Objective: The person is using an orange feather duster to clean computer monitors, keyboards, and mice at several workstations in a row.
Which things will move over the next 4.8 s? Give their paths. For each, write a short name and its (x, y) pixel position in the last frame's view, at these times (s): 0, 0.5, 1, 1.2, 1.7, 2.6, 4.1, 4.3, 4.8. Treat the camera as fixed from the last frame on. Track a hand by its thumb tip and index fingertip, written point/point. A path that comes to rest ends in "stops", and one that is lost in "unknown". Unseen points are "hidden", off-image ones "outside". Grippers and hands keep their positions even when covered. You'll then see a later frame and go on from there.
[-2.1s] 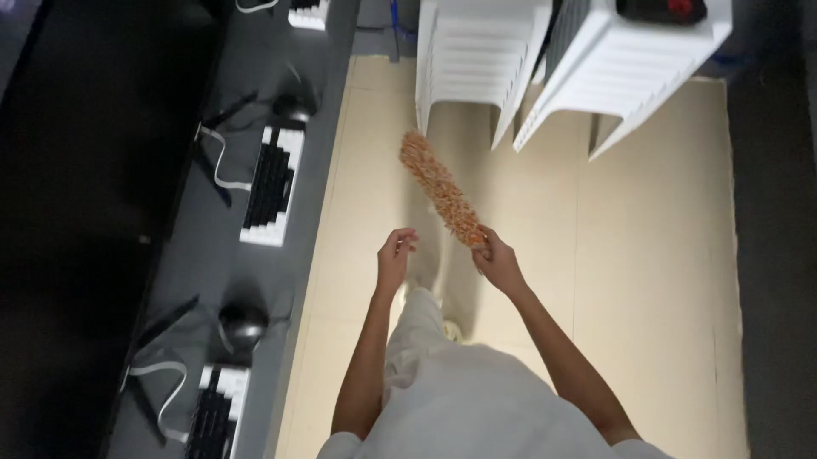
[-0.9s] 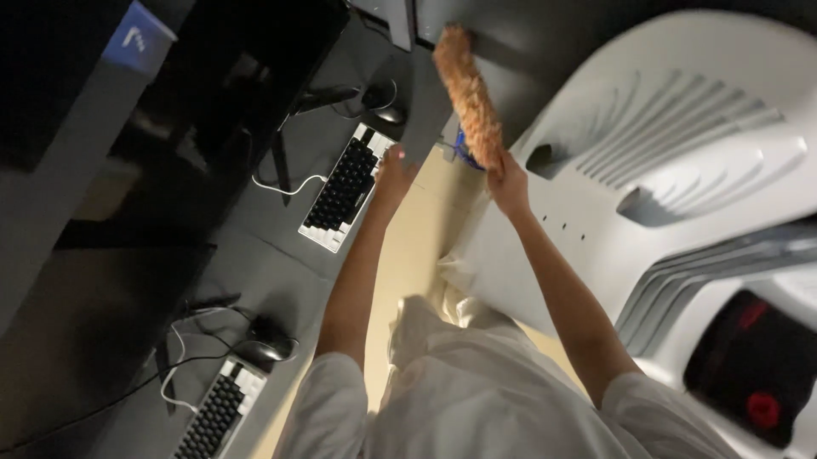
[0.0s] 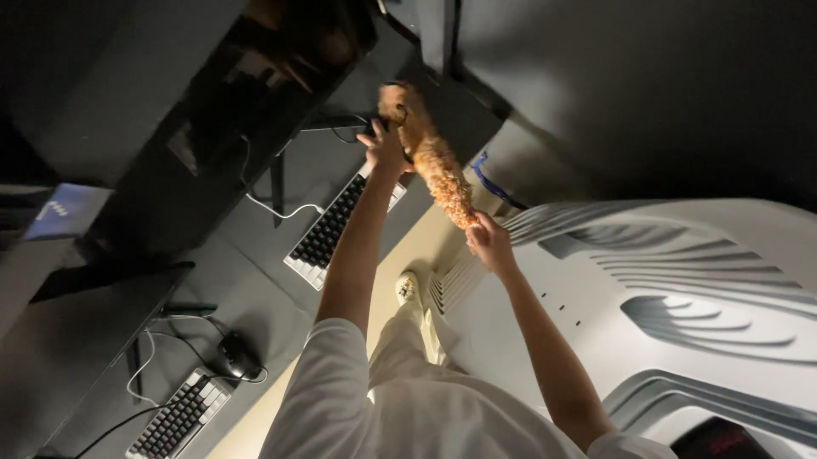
orange feather duster: (431, 159) (374, 126) (379, 94) (351, 115) (354, 111) (501, 190) (411, 214) (426, 207) (300, 209)
black wired mouse: (394, 140) (385, 157) (377, 169) (375, 170) (380, 170) (451, 116) (438, 127) stops
black and white keyboard: (334, 229) (334, 229) (334, 229) (334, 229) (334, 229) (334, 229) (343, 221) (347, 217) (309, 277)
left hand: (414, 173)/(390, 116) (413, 173)/(369, 132) (409, 185)/(357, 145) (407, 184)/(355, 143) (412, 187)/(361, 145) (462, 150)/(431, 99) (347, 270)/(292, 229) (340, 273)/(294, 236) (312, 339)/(253, 312)
right hand: (470, 225)/(474, 209) (429, 161)/(426, 149) (395, 114)/(393, 124) (371, 135)/(370, 131) (378, 126)/(375, 118) (520, 275)/(522, 257) (453, 291)/(451, 282) (448, 280)/(447, 273) (387, 266)/(382, 258)

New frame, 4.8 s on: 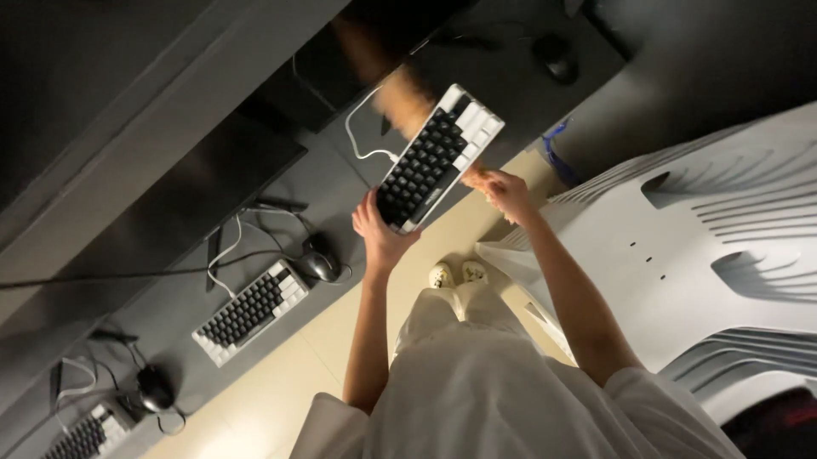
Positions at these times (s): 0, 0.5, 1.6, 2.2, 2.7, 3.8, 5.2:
orange feather duster: (415, 112) (410, 114) (419, 124) (539, 148) (543, 150) (343, 218) (276, 219)
black and white keyboard: (434, 162) (469, 146) (454, 157) (464, 140) (488, 116) stops
black wired mouse: (320, 258) (320, 258) (320, 258) (320, 258) (320, 258) (320, 248) (264, 314)
left hand: (418, 230)/(374, 188) (449, 219)/(402, 177) (449, 226)/(397, 195) (457, 201)/(412, 170) (468, 170)/(439, 122) (339, 262)/(295, 249) (282, 317)/(239, 330)
right hand: (488, 183)/(483, 175) (466, 155)/(472, 134) (496, 197)/(493, 188) (575, 214)/(572, 210) (588, 225)/(585, 214) (413, 254)/(407, 242) (303, 221)/(300, 221)

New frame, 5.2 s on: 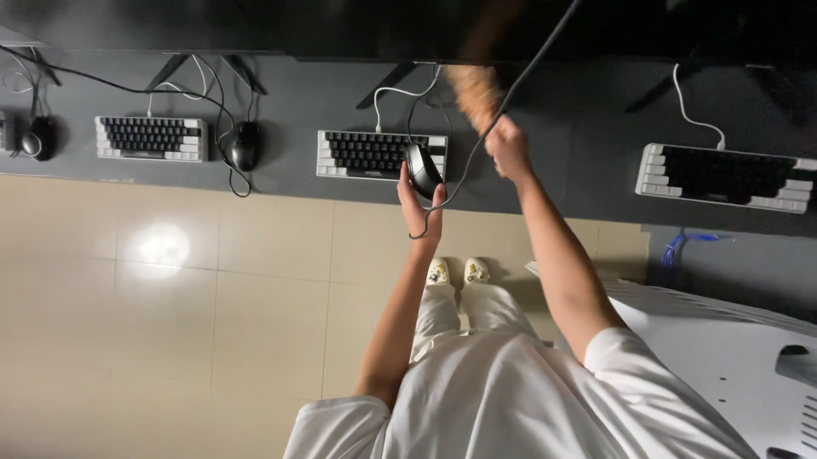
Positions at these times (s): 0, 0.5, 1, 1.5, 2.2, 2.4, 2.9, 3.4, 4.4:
orange feather duster: (479, 102) (516, 155) (573, 180) (552, 195) (475, 185) (469, 185) (452, 186) (452, 182) (414, 193)
black wired mouse: (423, 170) (463, 175) (504, 171) (516, 167) stops
black and white keyboard: (379, 154) (379, 154) (379, 154) (379, 154) (379, 154) (379, 154) (379, 154) (379, 154) (370, 121)
long black cable: (492, 125) (493, 143) (476, 138) (457, 188) (428, 146) (362, 157) (444, 121) (430, 165) (388, 160)
left hand: (441, 186)/(403, 164) (480, 194)/(448, 168) (517, 190)/(491, 159) (526, 194)/(512, 154) (424, 208)/(423, 210) (420, 195)/(424, 186) (363, 168)/(372, 162) (383, 195)/(389, 180) (367, 162)/(358, 106)
right hand: (498, 124)/(494, 121) (526, 230)/(528, 217) (575, 254)/(578, 241) (563, 276)/(566, 260) (474, 260)/(479, 248) (458, 258)/(466, 247) (438, 251)/(446, 241) (439, 249)/(446, 238) (418, 247)/(423, 235)

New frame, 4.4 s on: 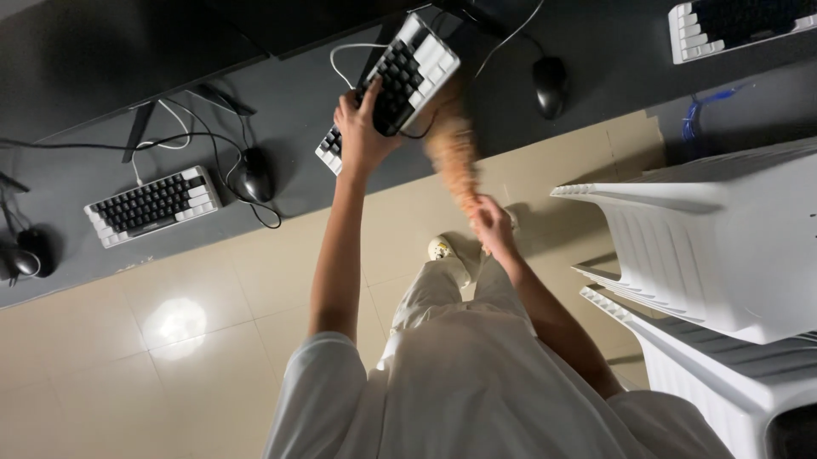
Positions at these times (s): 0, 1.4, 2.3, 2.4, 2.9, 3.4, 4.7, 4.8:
orange feather duster: (454, 153) (396, 45) (387, 36) (380, 42) (307, 90) (489, 169) (402, 181) (402, 171)
black and white keyboard: (393, 92) (396, 115) (369, 102) (363, 103) (358, 119) (420, 127) (448, 116) (448, 116)
long black cable: (428, 125) (446, 103) (378, 103) (353, 107) (363, 103) (451, 148) (330, 147) (321, 147)
left hand: (404, 137)/(379, 78) (415, 152)/(385, 95) (390, 147)/(357, 84) (381, 144)/(347, 80) (365, 160)/(345, 96) (423, 165)/(417, 103) (371, 159)/(353, 149) (357, 162)/(350, 154)
right hand: (480, 205)/(480, 192) (441, 139)/(441, 146) (383, 97)/(381, 77) (374, 97)/(373, 77) (380, 163)/(384, 172) (491, 235)/(493, 225) (447, 249)/(445, 238) (440, 246)/(437, 235)

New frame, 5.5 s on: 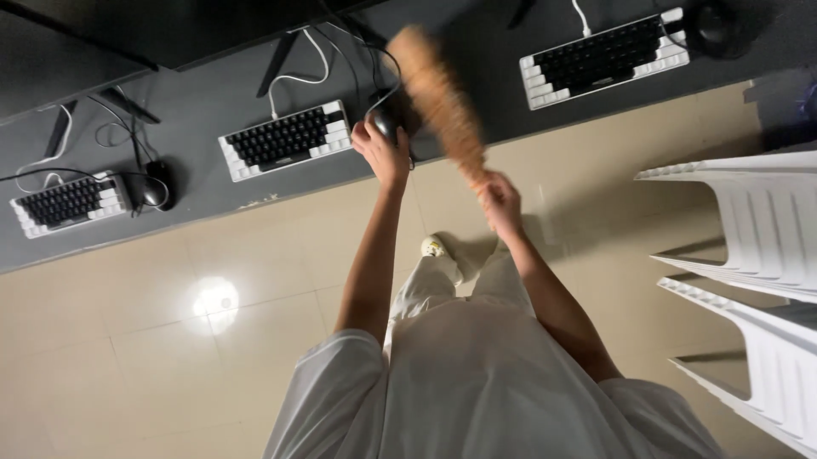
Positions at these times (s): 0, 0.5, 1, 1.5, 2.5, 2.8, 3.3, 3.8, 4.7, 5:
orange feather duster: (443, 108) (473, 73) (397, 65) (371, 48) (407, 114) (443, 158) (481, 88) (447, 101) (350, 187) (342, 174)
black wired mouse: (384, 122) (377, 107) (363, 120) (335, 116) (347, 105) (365, 101) (401, 97) (399, 104) stops
left hand: (403, 130)/(374, 109) (404, 126)/(373, 86) (353, 129)/(352, 114) (325, 127)/(323, 109) (338, 114)/(349, 108) (357, 104)/(364, 99) (417, 101)/(382, 90) (419, 118)/(379, 88) (266, 164)/(257, 147) (254, 170)/(239, 153)
right hand: (479, 184)/(476, 174) (485, 149)/(484, 139) (447, 110)/(444, 96) (386, 70)/(382, 64) (474, 135)/(466, 131) (512, 169)/(502, 165) (521, 162)/(520, 150) (492, 175)/(488, 163) (351, 265)/(353, 258) (348, 254)/(351, 245)

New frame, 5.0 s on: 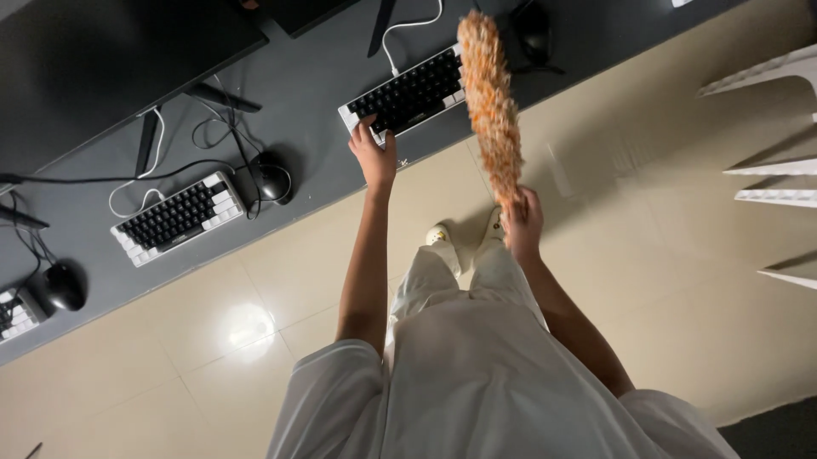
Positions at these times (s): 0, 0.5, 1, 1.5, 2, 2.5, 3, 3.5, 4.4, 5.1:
orange feather duster: (492, 115) (451, 105) (502, 103) (446, 160) (453, 52) outside (336, 66) (475, 71) (399, 48) (336, 46)
black and white keyboard: (408, 96) (408, 93) (409, 91) (409, 73) (421, 79) (405, 76) (401, 68) (395, 96) (425, 90) (427, 89)
left hand: (388, 133)/(372, 115) (363, 133)/(325, 120) (405, 137)/(373, 70) (398, 139)/(361, 82) (407, 151)/(367, 94) (401, 150)/(355, 98) (400, 141)/(354, 95) (394, 158)/(358, 107) (402, 130)/(373, 86) (275, 185)/(255, 166)
right hand: (510, 202)/(512, 191) (470, 188)/(467, 175) (527, 184)/(528, 173) (494, 191)/(492, 180) (464, 125)/(465, 115) (475, 105)/(475, 94) (427, 118)/(425, 119) (513, 128)/(510, 118) (427, 108)/(424, 92) (337, 75)/(341, 62)

